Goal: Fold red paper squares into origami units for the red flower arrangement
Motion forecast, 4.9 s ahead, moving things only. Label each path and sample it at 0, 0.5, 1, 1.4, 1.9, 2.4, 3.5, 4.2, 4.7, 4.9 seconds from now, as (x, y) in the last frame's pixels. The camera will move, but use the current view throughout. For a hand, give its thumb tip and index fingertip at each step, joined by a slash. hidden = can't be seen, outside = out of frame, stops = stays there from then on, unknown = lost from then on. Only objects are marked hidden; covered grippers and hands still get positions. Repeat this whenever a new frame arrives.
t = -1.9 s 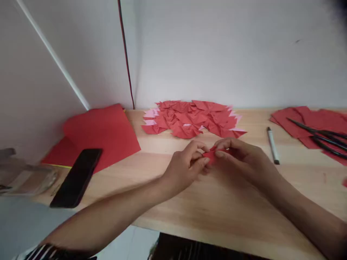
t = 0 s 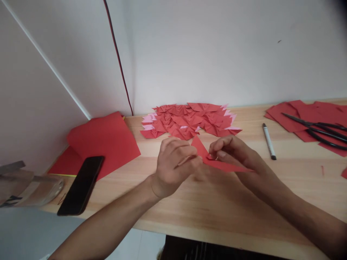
folded red paper origami unit: (209, 159) (215, 163) (211, 161) (207, 158) (208, 160) (206, 156) (202, 155) (206, 156) stops
left hand: (196, 161)/(203, 165) (200, 163)/(207, 164) (209, 158)/(203, 168) (206, 155)/(202, 164) (208, 156)/(203, 167) (200, 153)/(200, 163) (204, 162)/(206, 171) (210, 163)/(213, 171) (214, 166)/(214, 172) (214, 164)/(213, 173)
right hand: (217, 153)/(217, 154) (214, 153)/(220, 163) (213, 152)/(217, 161) (209, 160)/(215, 163) (211, 160)/(216, 163) (214, 158)/(212, 151) (211, 160)/(210, 161) (209, 153)/(213, 159) stops

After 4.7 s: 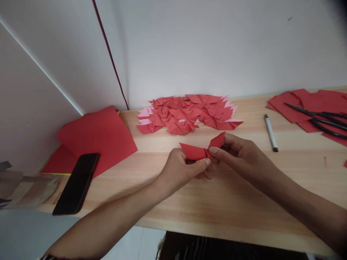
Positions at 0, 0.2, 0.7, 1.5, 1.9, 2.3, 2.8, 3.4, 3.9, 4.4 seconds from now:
folded red paper origami unit: (205, 152) (205, 152) (203, 151) (202, 152) (203, 151) (202, 151) (202, 151) (201, 148) (207, 142) (223, 126)
left hand: (215, 160)/(215, 167) (214, 159)/(214, 168) (210, 157)/(210, 168) (211, 160)/(211, 172) (209, 158)/(209, 170) (209, 160)/(210, 171) (210, 161)/(208, 173) (208, 155)/(211, 165) (219, 148)/(213, 157) (225, 135)/(216, 122)
right hand: (209, 149)/(215, 156) (209, 149)/(214, 155) (206, 150)/(212, 159) (203, 152)/(213, 162) (205, 149)/(216, 161) (202, 153)/(212, 167) (201, 154)/(213, 169) (206, 147)/(215, 161) (213, 141)/(214, 151) (234, 122)/(230, 133)

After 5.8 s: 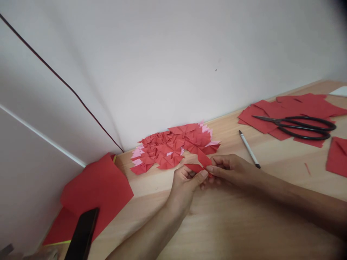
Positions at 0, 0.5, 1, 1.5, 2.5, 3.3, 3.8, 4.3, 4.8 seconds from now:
left hand: (209, 172)/(209, 175) (208, 172)/(205, 170) (207, 169)/(207, 168) (207, 170)/(202, 168) (204, 166)/(198, 166) (206, 169)/(203, 173) (205, 168)/(205, 166) (206, 171)/(202, 174) (198, 163)/(202, 170)
right hand: (205, 172)/(209, 179) (205, 171)/(211, 176) (204, 173)/(209, 177) (205, 174)/(209, 178) (205, 179)/(206, 180) (204, 180)/(204, 184) (205, 175)/(209, 179) (205, 179)/(206, 184) (203, 175)/(206, 184)

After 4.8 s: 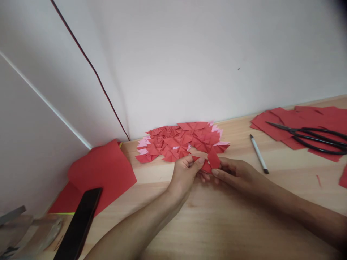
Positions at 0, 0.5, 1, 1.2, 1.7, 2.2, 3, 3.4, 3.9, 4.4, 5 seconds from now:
folded red paper origami unit: (210, 163) (208, 164) (210, 159) (210, 159) (211, 164) (212, 164) (216, 164) (224, 167) (225, 167) (224, 169) (213, 160)
left hand: (207, 158)/(208, 166) (216, 168)/(213, 169) (212, 164)/(211, 165) (209, 162)/(208, 167) (215, 169)/(211, 169) (215, 168)/(206, 164) (225, 173)/(219, 183) (225, 183)/(220, 188) (222, 178)/(217, 186) (223, 178)/(215, 188) (211, 166)/(213, 175)
right hand: (210, 170)/(211, 180) (211, 176)/(215, 181) (212, 168)/(216, 176) (212, 171)/(216, 177) (212, 173)/(211, 177) (211, 171)/(219, 178) (214, 163)/(222, 175) (214, 175)/(218, 187) (213, 173)/(220, 183) (215, 166)/(220, 175) (216, 161)/(216, 159)

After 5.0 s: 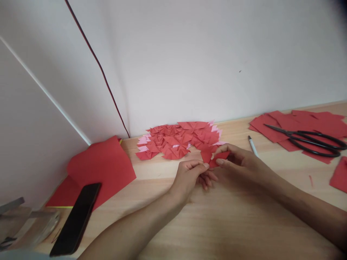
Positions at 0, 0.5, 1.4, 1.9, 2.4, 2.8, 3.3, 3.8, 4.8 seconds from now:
folded red paper origami unit: (213, 158) (209, 160) (213, 157) (215, 158) (214, 157) (213, 157) (213, 154) (214, 154) (220, 156)
left hand: (210, 163)/(212, 173) (208, 160)/(208, 169) (213, 164)/(216, 173) (217, 165)/(218, 173) (219, 166)/(217, 174) (216, 165)/(216, 175) (216, 164)/(215, 173) (213, 163)/(214, 171) (220, 168)/(220, 173)
right hand: (216, 159)/(215, 158) (219, 168)/(217, 170) (214, 161)/(215, 161) (214, 161)/(216, 161) (214, 161)/(216, 162) (213, 160)/(215, 162) (215, 160)/(213, 160) (216, 158)/(216, 162) (216, 156)/(227, 171)

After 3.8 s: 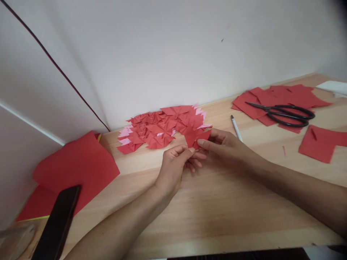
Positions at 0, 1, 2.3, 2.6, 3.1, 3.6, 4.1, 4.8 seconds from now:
folded red paper origami unit: (196, 138) (202, 140) (199, 143) (200, 145) (202, 147) (201, 146) (200, 147) (198, 146)
left hand: (195, 147)/(197, 156) (202, 152)/(203, 157) (201, 152)/(201, 154) (202, 156)/(202, 158) (201, 158)/(199, 164) (204, 159)/(196, 166) (204, 159)/(197, 165) (193, 163)/(195, 166)
right hand: (197, 142)/(199, 146) (198, 140)/(210, 154) (197, 152)/(200, 155) (196, 154)/(202, 163) (195, 152)/(204, 171) (196, 152)/(208, 169) (194, 150)/(216, 158) (205, 136)/(196, 144)

